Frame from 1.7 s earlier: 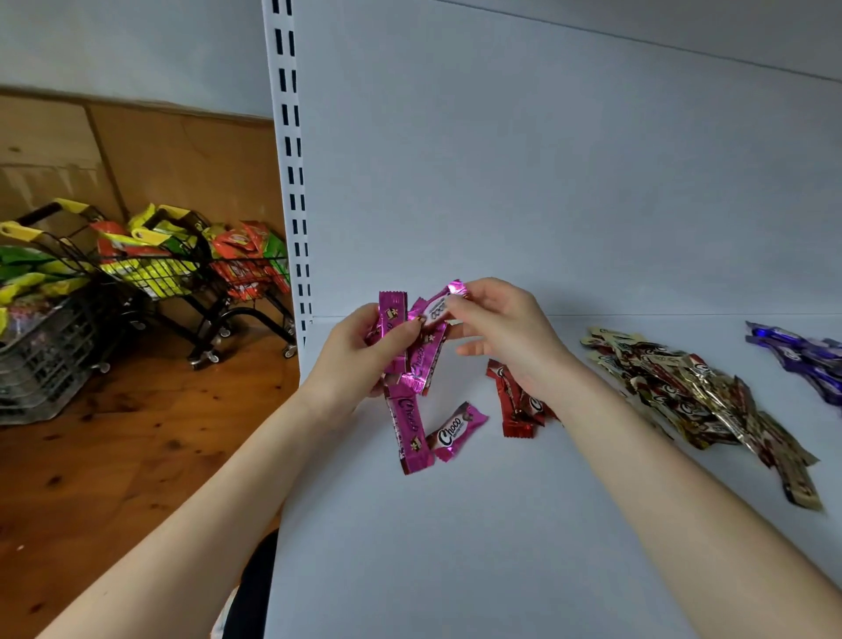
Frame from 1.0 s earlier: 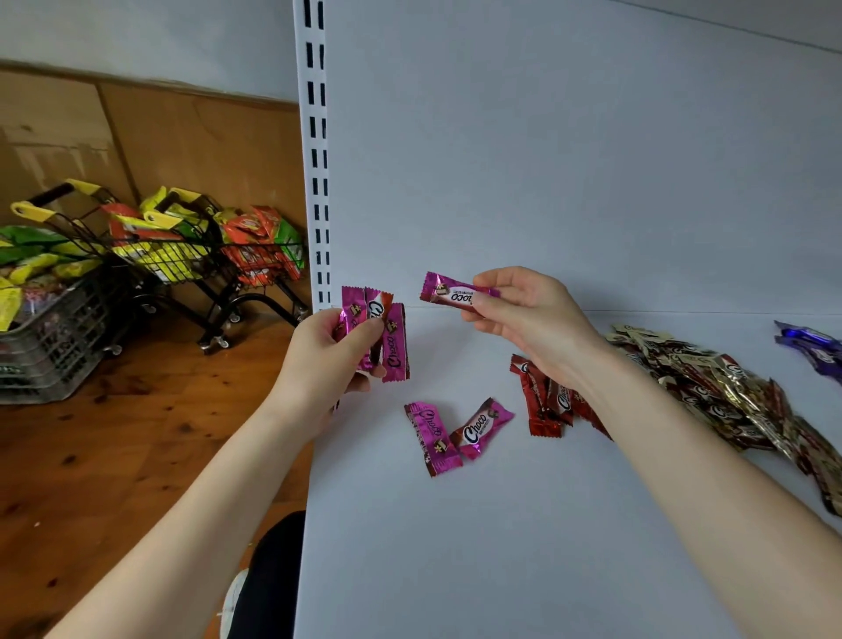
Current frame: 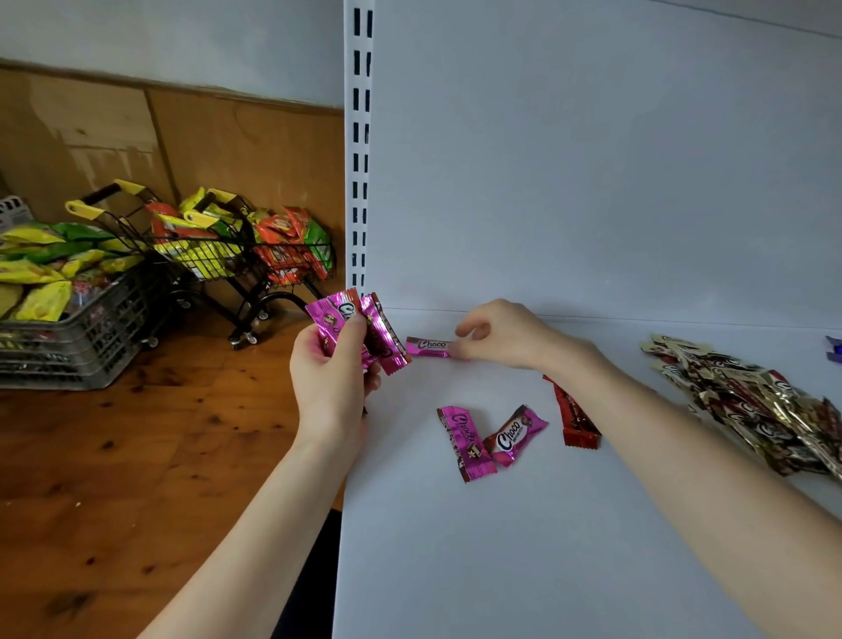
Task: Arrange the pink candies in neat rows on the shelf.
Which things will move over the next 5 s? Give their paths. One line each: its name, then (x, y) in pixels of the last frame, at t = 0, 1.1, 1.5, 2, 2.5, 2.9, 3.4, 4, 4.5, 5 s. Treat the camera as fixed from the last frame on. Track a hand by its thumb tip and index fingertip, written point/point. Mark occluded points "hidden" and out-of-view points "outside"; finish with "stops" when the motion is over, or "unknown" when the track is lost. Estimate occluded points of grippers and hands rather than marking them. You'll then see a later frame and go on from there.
pink Choco candy: (432, 347) (422, 320) stops
pink Choco candy: (384, 332) (401, 330) (451, 322) (444, 372) (465, 375) (465, 385) (438, 364) (417, 340) (417, 335) (434, 342)
bunch of pink Choco candies: (353, 327) (365, 326) (366, 328) (345, 334) (347, 337) (349, 337) (341, 333) (336, 330) (329, 334) (339, 334)
left hand: (355, 311)/(358, 318) (377, 315)/(377, 315) (385, 317)/(384, 311) (360, 323)/(357, 312) (363, 324)/(356, 311) (365, 326)/(359, 313) (360, 329)/(354, 314) (354, 322)/(348, 313) (347, 330)/(339, 317) (356, 335)/(350, 322)
right hand: (446, 347)/(456, 339) (447, 299)/(438, 307) (449, 319)/(440, 309) (458, 354)/(451, 338) (458, 354)/(462, 360) (458, 375)/(446, 367) (464, 356)/(444, 351) (463, 343)/(435, 333) (463, 338)/(436, 326) (466, 328)/(442, 315)

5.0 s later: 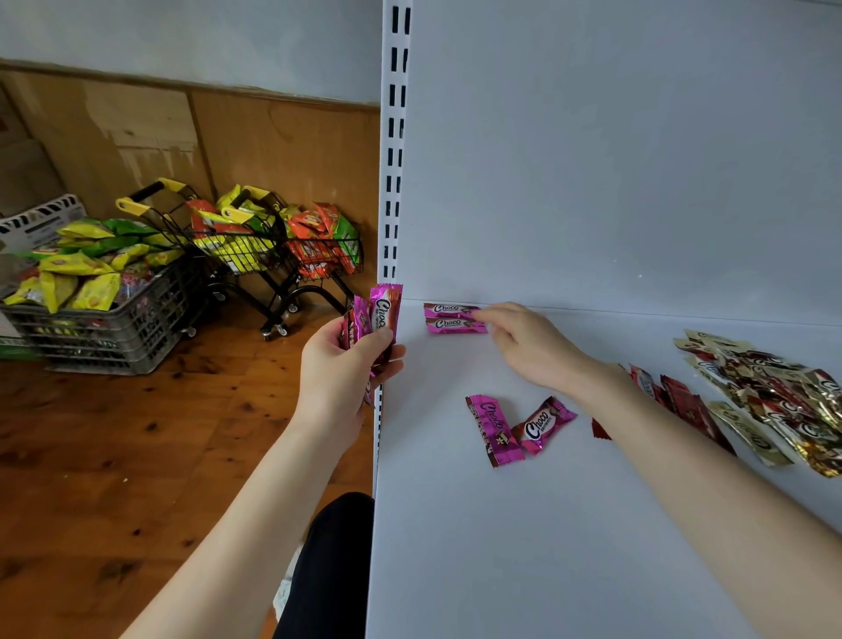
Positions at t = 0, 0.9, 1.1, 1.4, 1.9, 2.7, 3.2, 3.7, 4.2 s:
pink Choco candy: hidden (468, 313) (472, 314) (474, 309) (455, 318) (466, 308) (465, 367) (456, 354) (455, 344)
pink Choco candy: (383, 315) (427, 311) (432, 311) (428, 310) (403, 305) (421, 308) (406, 313) (397, 315) (398, 313)
bunch of pink Choco candies: (372, 323) (411, 327) (414, 327) (411, 325) (396, 323) (412, 320) (396, 322) stops
left hand: (389, 323)/(383, 311) (430, 324)/(433, 312) (435, 325)/(437, 308) (434, 332)/(435, 306) (426, 306)/(433, 307) (447, 329)/(440, 310) (421, 323)/(414, 307) (411, 324)/(406, 309) (410, 325)/(406, 308)
right hand: (495, 320)/(471, 307) (476, 307)/(480, 299) (483, 307)/(486, 296) (494, 306)/(492, 291) (485, 312)/(480, 305) (482, 293)/(484, 285) (487, 339)/(487, 337) (480, 350)/(471, 344) (471, 342)/(470, 344)

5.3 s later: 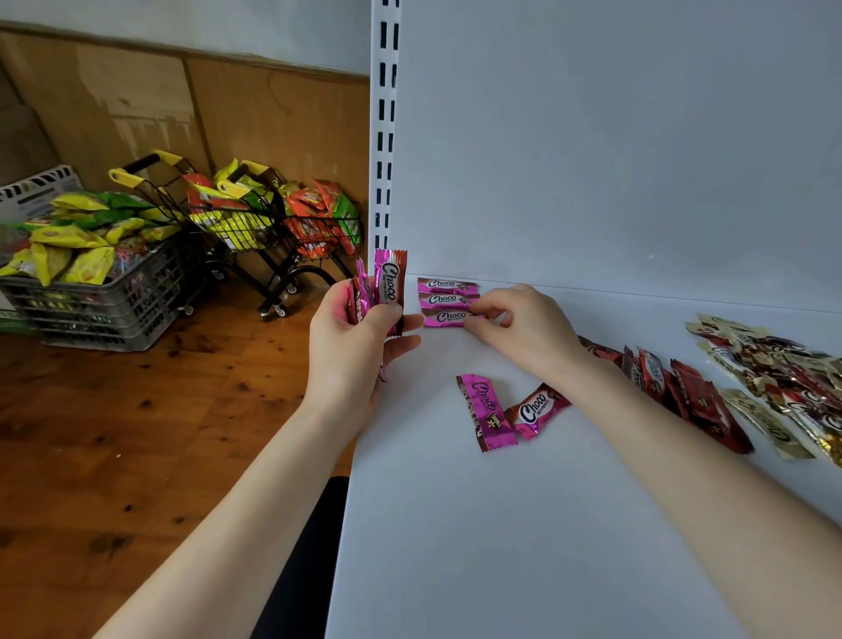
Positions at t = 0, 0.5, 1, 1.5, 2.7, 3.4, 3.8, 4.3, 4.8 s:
pink Choco candy: (391, 283) (439, 285) (467, 310) (460, 281) (452, 338) (458, 333) stops
pink Choco candy: hidden hidden hidden hidden (384, 281) (402, 285) (459, 288) (456, 299) (462, 355)
bunch of pink Choco candies: (375, 292) (394, 300) (379, 291) (402, 304) (363, 317) (366, 327) (395, 320) (393, 327) (352, 341)
left hand: (396, 299)/(395, 273) (444, 306)/(433, 288) (420, 302)/(418, 281) (443, 301)/(447, 300) (393, 291)/(386, 275) (402, 300)/(398, 276) (433, 294)/(437, 276) (430, 296)/(435, 293) (386, 285)/(393, 306)
right hand: (462, 310)/(461, 306) (493, 236)/(486, 243) (485, 306)/(483, 292) (459, 299)/(460, 293) (466, 337)/(464, 332) (481, 297)/(476, 302) (483, 273)/(479, 267) (470, 301)/(468, 285) (475, 346)/(474, 338)

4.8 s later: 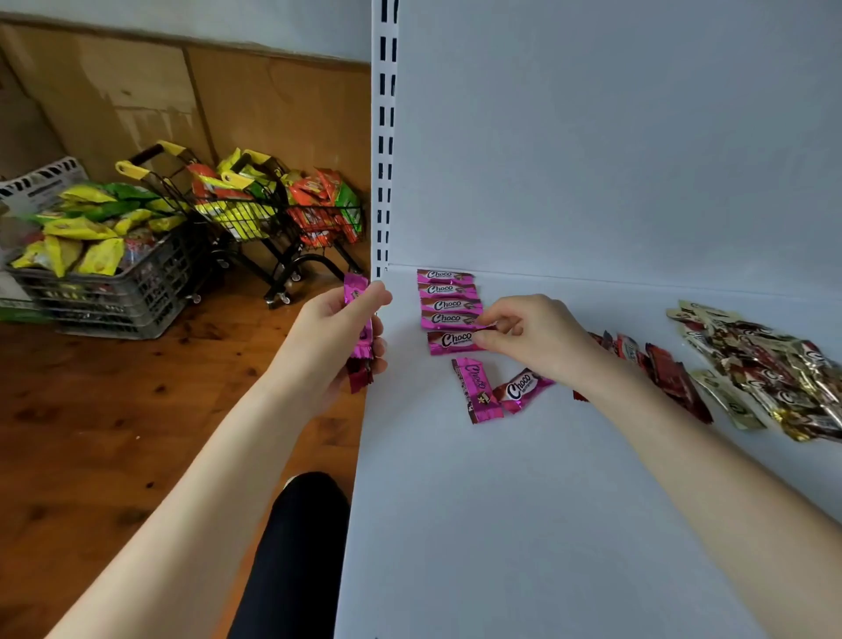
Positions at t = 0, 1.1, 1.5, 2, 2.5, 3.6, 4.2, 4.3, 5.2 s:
pink Choco candy: (522, 387) (526, 376) (481, 342) (463, 376) (454, 359) hidden hidden hidden (455, 357)
pink Choco candy: (478, 390) (458, 363) (437, 354) (410, 342) (382, 330) (456, 368) (457, 366) (459, 372) (499, 359)
pink Choco candy: hidden hidden hidden hidden (343, 336) (409, 346) (390, 344) (392, 345) (402, 353)
pink Choco candy: hidden hidden hidden hidden (349, 412) (377, 436) (372, 436) (371, 438) (373, 446)
bunch of pink Choco candies: (359, 329) (439, 366) (407, 343) (372, 356) (357, 353) (397, 362) (383, 363) (383, 363) (392, 370)
left hand: (388, 280)/(395, 299) (468, 373)/(454, 371) (451, 334)/(450, 350) (417, 318)/(406, 331) (390, 332)/(386, 314) (449, 366)/(450, 353) (426, 346)/(433, 358) (431, 348)/(436, 359) (455, 370)/(447, 356)
right hand: (469, 333)/(469, 326) (520, 371)/(535, 371) (500, 321)/(485, 327) (483, 363)/(484, 354) (475, 361)/(466, 359) (476, 334)/(471, 323) (487, 345)/(483, 339) (480, 349)/(481, 350) (501, 335)/(492, 322)

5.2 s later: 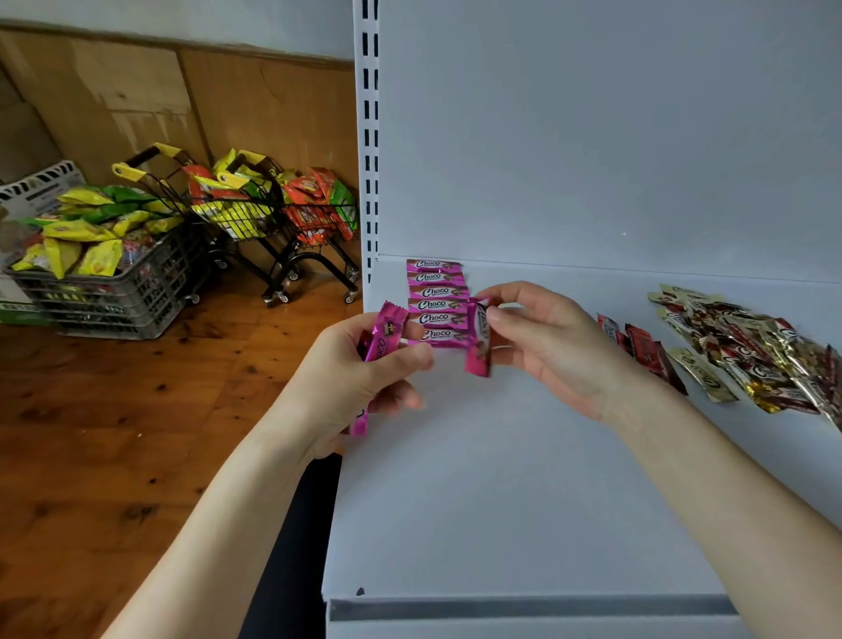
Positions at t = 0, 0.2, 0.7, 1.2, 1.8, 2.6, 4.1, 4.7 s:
pink Choco candy: (479, 337) (471, 381) (450, 366) (445, 358) stops
pink Choco candy: (385, 332) (352, 323) (353, 319) (350, 317) (349, 319) (354, 322) (442, 332) (457, 396)
pink Choco candy: (359, 419) (339, 399) (345, 394) (343, 394) (342, 393) (342, 393) (357, 386) (339, 401)
bunch of pink Choco candies: (376, 348) (347, 356) (350, 354) (348, 351) (347, 354) (348, 354) hidden hidden
left hand: (436, 346)/(429, 334) (384, 324)/(385, 326) (368, 330)/(377, 316) (363, 330)/(373, 316) (363, 332)/(374, 319) (372, 327)/(370, 315) (414, 323)/(422, 325) (358, 295)/(386, 317)
right hand: (481, 315)/(472, 302) (456, 358)/(438, 337) (466, 368)/(460, 363) (459, 360)/(447, 344) (460, 347)/(447, 338) (465, 301)/(464, 315) (470, 331)/(469, 317) (474, 398)/(471, 381)

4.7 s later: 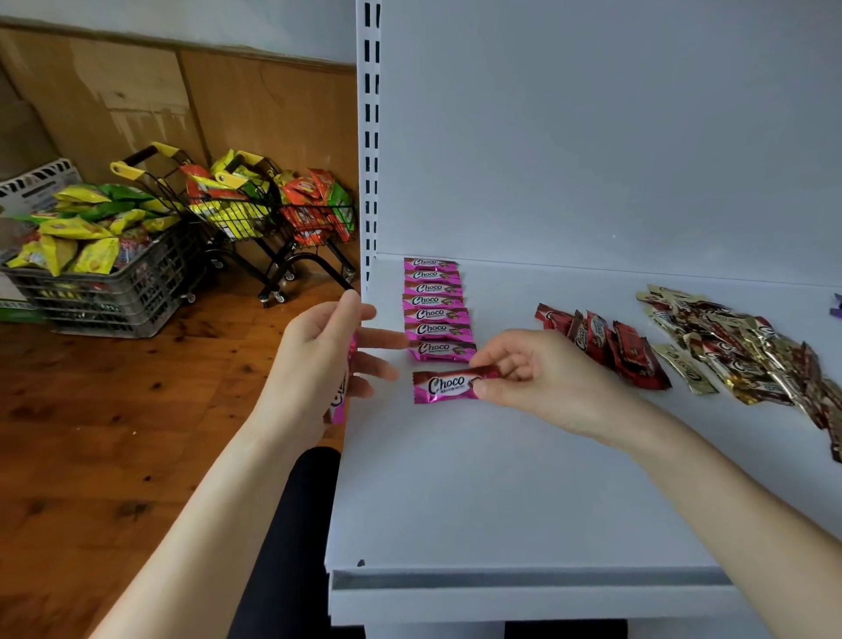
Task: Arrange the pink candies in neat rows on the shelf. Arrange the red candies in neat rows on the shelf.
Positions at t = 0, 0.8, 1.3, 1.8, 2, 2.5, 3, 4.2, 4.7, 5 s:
pink Choco candy: (453, 385) (440, 372) stops
pink Choco candy: (341, 389) (351, 342) (381, 334) (436, 343) (445, 363) (456, 377) (448, 400) stops
bunch of red candies: (604, 343) (604, 343) (604, 343) (604, 343) (604, 343) (604, 343) (604, 343) (604, 343) (613, 352) (620, 347)
left hand: (360, 288)/(385, 309) (343, 289)/(372, 275) (377, 279)/(395, 281) (419, 299)/(428, 310) (438, 315)/(441, 319) (435, 368)/(445, 362) (435, 396)/(427, 361) (609, 458)/(573, 420) (689, 341)/(563, 313) (669, 356)/(588, 319)
right hand: (468, 388)/(465, 371) (454, 375)/(451, 373) (464, 361)/(460, 355) (449, 367)/(449, 359) (454, 363)/(453, 363) (470, 376)/(476, 359) (466, 411)/(462, 400) (666, 344)/(652, 339) (699, 350)/(676, 342) (689, 356)/(671, 338)

